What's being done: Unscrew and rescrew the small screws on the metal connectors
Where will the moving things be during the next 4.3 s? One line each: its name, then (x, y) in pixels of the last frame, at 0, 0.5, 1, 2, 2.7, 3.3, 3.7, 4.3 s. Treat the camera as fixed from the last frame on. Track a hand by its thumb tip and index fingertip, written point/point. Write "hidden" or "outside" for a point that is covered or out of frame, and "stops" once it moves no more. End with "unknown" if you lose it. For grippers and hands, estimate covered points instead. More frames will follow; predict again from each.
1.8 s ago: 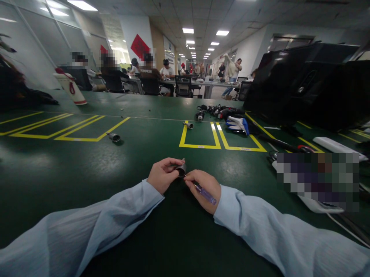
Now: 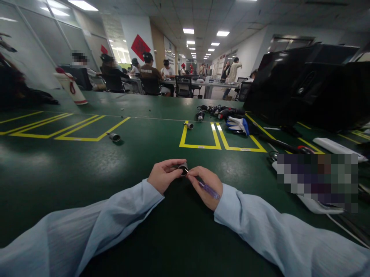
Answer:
purple-handled screwdriver: (205, 186) (204, 189) (210, 191) (235, 185) (225, 183) (223, 182) (223, 182) (226, 173)
cylindrical metal connector: (183, 169) (182, 172) (171, 165) (94, 145) stops
cylindrical metal connector: (114, 138) (114, 138) (114, 138) (114, 138) (114, 138) hidden hidden (178, 159)
left hand: (185, 172)/(185, 162) (185, 171)/(186, 164) (172, 164)/(174, 159) (101, 142)/(94, 130) (193, 240)/(209, 217) (131, 137)/(122, 137) (149, 146)/(147, 142) (179, 163)/(180, 156)
right hand: (191, 178)/(187, 179) (190, 180)/(187, 181) (195, 183)/(191, 185) (223, 179)/(217, 179) (217, 187)/(210, 176) (217, 184)/(209, 175) (217, 184)/(209, 175) (214, 162)/(204, 174)

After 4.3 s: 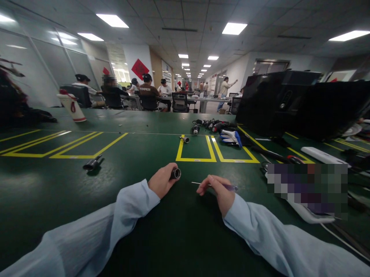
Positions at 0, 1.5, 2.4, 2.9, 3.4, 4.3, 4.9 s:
purple-handled screwdriver: (220, 186) (200, 186) stops
cylindrical metal connector: (175, 174) (173, 186) stops
left hand: (176, 178)/(177, 172) (181, 187)/(176, 189) stops
right hand: (208, 176)/(200, 188) (185, 185)/(185, 188) (185, 186)/(185, 188) (186, 188)/(186, 191) (188, 187)/(186, 191) (186, 187)/(185, 191) (186, 185)/(186, 190)

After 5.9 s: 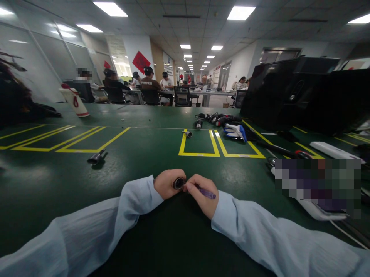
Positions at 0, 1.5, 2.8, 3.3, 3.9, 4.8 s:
purple-handled screwdriver: (201, 191) (204, 181) (199, 196) (201, 196) (192, 184) (208, 143)
cylindrical metal connector: (179, 183) (175, 180) (172, 174) (174, 175) (182, 178) (198, 155)
left hand: (185, 187)/(183, 186) (185, 183)/(180, 184) (184, 179)/(180, 178) (186, 180)/(181, 176) (187, 188)/(188, 174) (182, 178)/(184, 163)
right hand: (187, 185)/(186, 192) (191, 178)/(190, 185) (186, 194)/(182, 198) (190, 193)/(186, 196) (184, 188)/(185, 180) (207, 137)/(210, 133)

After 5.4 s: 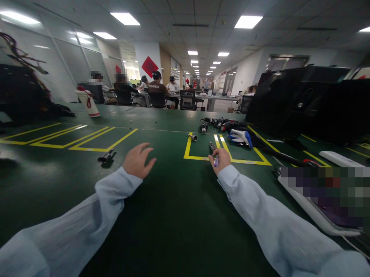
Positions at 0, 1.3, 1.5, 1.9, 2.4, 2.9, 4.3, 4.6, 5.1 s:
purple-handled screwdriver: (216, 158) (236, 212) (233, 216) (226, 211) (227, 199) (225, 196) (228, 199) (228, 205) (227, 199)
cylindrical metal connector: (106, 156) (195, 190) (197, 193) (197, 194) (196, 190) (196, 192) (197, 195) stops
left hand: (155, 159)/(153, 151) (203, 201)/(202, 188) (204, 198)/(204, 192) (204, 198)/(199, 198) (202, 195)/(198, 196) (203, 195)/(198, 197) (203, 199)/(198, 199) stops
right hand: (211, 156)/(213, 156) (224, 204)/(217, 205) (218, 208)/(218, 211) (213, 204)/(212, 211) (214, 193)/(213, 201) (214, 190)/(214, 198) (213, 193)/(211, 204) (212, 197)/(209, 206) (214, 197)/(208, 201)

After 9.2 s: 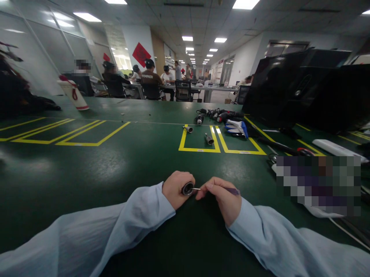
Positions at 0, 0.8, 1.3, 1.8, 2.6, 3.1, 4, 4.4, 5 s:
purple-handled screwdriver: (220, 190) (221, 205) (221, 205) (222, 190) (225, 227) (206, 220) (192, 199) (197, 176) (194, 146)
cylindrical metal connector: (187, 189) (183, 180) (180, 177) (177, 172) (181, 182) (188, 194) (183, 186) (191, 166) hidden
left hand: (198, 190)/(191, 192) (196, 185)/(189, 184) (195, 181)/(188, 180) (190, 173)/(184, 173) (194, 185)/(188, 182) (194, 192)/(195, 191) (187, 184)/(191, 181) (189, 178)/(185, 157) (189, 178)/(189, 166)
right hand: (206, 185)/(203, 194) (207, 197)/(199, 203) (207, 198)/(200, 202) (209, 187)/(203, 186) (213, 223)/(218, 226) (198, 211)/(198, 219) (183, 194)/(183, 197) (191, 171)/(189, 174) (193, 146)/(191, 146)

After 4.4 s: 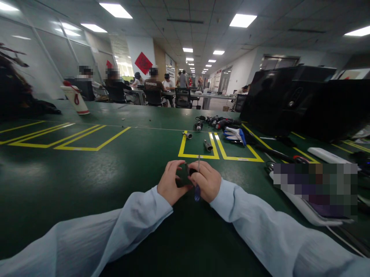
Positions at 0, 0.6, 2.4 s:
purple-handled screwdriver: (198, 182) (194, 152) (181, 252)
cylindrical metal connector: (192, 172) hidden (193, 151)
left hand: (190, 185)/(186, 164) (189, 185)/(189, 173) (168, 217)/(174, 199)
right hand: (191, 178)/(190, 181) (193, 152)/(191, 153) outside/(157, 255)

